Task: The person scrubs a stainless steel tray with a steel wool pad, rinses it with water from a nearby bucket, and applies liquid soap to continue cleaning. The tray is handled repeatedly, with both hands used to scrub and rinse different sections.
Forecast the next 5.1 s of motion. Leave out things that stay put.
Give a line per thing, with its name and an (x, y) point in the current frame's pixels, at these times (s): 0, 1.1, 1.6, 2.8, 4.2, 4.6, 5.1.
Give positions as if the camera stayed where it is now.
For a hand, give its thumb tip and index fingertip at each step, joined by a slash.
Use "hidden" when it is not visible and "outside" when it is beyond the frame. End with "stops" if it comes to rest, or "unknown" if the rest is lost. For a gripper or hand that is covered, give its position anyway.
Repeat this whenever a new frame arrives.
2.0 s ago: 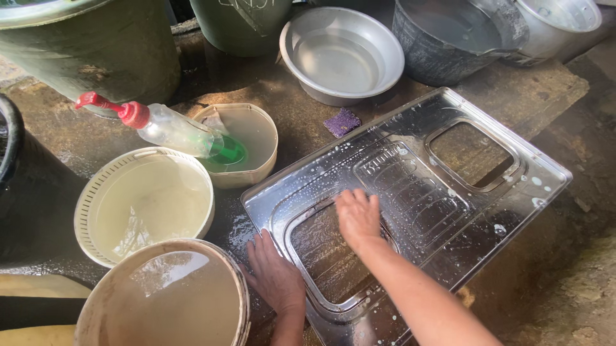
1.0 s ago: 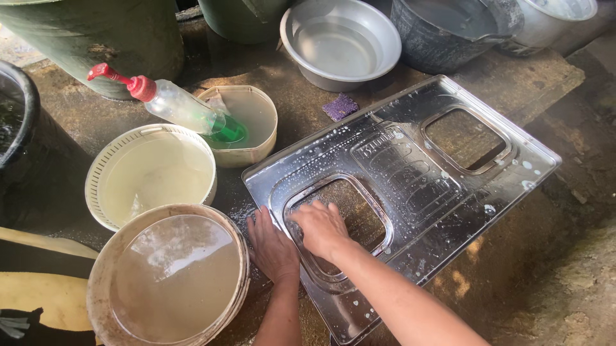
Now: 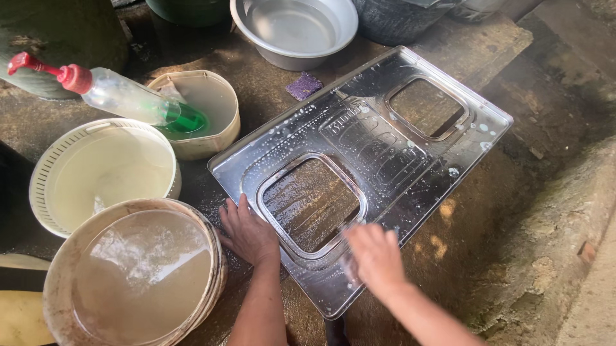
steel wool scouring pad: (350, 268) (356, 264) (345, 271) (365, 253) (363, 254) (351, 259) (342, 268)
right hand: (348, 251)/(343, 229) (359, 242)/(348, 224) (345, 262)/(334, 242) (358, 237)/(351, 220) (358, 237)/(348, 225) (355, 235)/(335, 232) (342, 257)/(332, 241)

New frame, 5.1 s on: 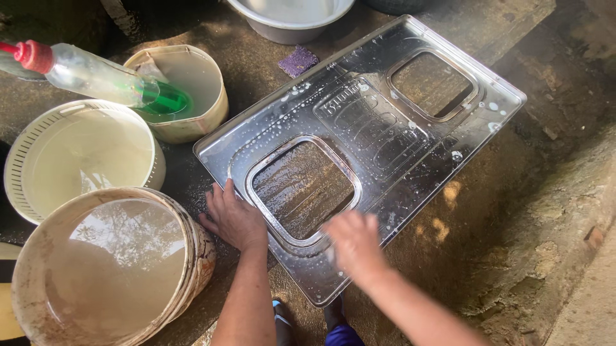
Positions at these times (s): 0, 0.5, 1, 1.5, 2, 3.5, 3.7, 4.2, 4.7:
steel wool scouring pad: (334, 255) (353, 246) (364, 242) (352, 242) (350, 247) (341, 256) (367, 232) hidden hidden
right hand: (334, 243)/(324, 227) (351, 234)/(348, 216) (367, 223)/(363, 204) (360, 233)/(358, 211) (355, 227)/(353, 216) (336, 243)/(341, 220) (373, 209)/(371, 190) (298, 260)/(283, 247) (308, 254)/(291, 241)

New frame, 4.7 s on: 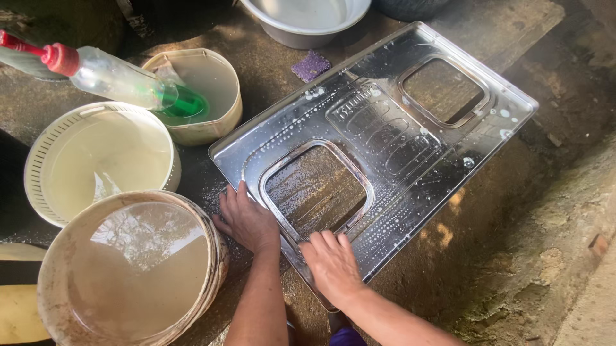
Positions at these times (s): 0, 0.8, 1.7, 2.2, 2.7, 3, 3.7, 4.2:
steel wool scouring pad: hidden hidden (377, 243) (387, 232) (395, 184) (407, 178) (432, 165) (448, 157)
left hand: (251, 200)/(243, 183) (252, 197)/(244, 181) (253, 199)/(241, 181) (258, 198)/(248, 183) (357, 162)/(346, 135) (377, 150)/(354, 134) (403, 138)/(370, 119) (403, 131)/(373, 115)
right hand: (323, 257)/(307, 244) (292, 246)/(287, 238) (378, 213)/(374, 196) (393, 212)/(381, 188) (397, 185)/(382, 157) (405, 128)/(386, 114) (414, 104)/(407, 88) (456, 154)/(444, 132)

